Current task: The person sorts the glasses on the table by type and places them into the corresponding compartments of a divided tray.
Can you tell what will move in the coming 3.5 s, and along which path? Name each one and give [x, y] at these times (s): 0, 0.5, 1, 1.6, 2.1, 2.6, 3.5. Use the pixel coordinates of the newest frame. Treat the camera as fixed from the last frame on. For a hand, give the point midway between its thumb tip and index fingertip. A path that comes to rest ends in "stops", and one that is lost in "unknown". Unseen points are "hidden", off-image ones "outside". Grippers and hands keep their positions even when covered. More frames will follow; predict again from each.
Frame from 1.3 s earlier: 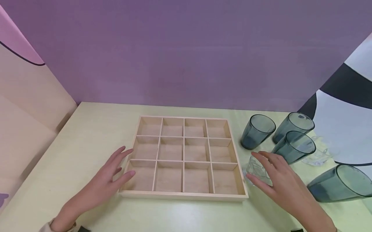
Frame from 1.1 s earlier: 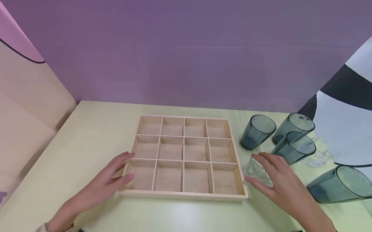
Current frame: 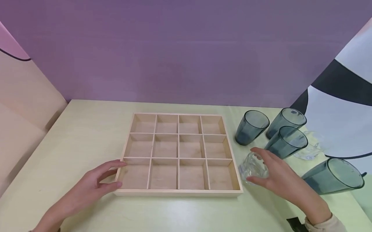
small clear faceted glass: [253, 168] [254, 171] [257, 171] [263, 168] [261, 162] [252, 149] [237, 131]
right hand: [252, 162] [252, 165] [257, 165] [262, 160] [257, 154] [250, 143] [235, 126]

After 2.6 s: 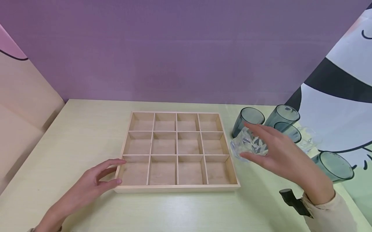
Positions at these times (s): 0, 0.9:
small clear faceted glass: [248, 144] [234, 127]
right hand: [246, 139] [232, 122]

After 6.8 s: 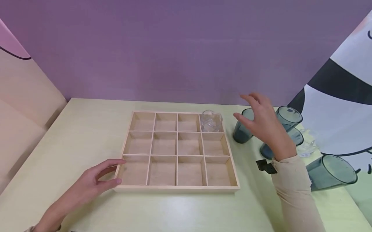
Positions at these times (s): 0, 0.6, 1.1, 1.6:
right hand: [242, 106] [248, 111] [247, 117] [247, 118]

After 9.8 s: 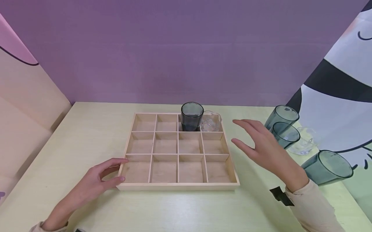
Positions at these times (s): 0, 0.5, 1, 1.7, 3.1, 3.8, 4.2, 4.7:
tall blue-grey tumbler: [326, 168] [326, 168] [326, 168] [326, 168] [319, 171] stops
right hand: [239, 131] [259, 140] [278, 143] [319, 144] [321, 152] [323, 152] [322, 153] [320, 151]

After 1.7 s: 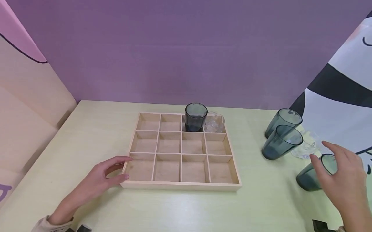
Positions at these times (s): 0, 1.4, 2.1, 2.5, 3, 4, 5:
tall blue-grey tumbler: [318, 173] [321, 173] [319, 172] [319, 173] [318, 172] [302, 159] [272, 150]
right hand: [321, 147] [324, 155] [326, 156] [324, 157] [323, 154] [300, 145] [268, 140]

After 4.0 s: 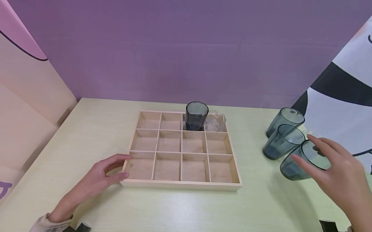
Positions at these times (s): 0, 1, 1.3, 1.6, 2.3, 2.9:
tall blue-grey tumbler: [305, 160] [274, 150] [263, 144] [253, 139] [229, 132] [209, 130]
right hand: [302, 146] [270, 140] [260, 136] [250, 131] [224, 125] [204, 123]

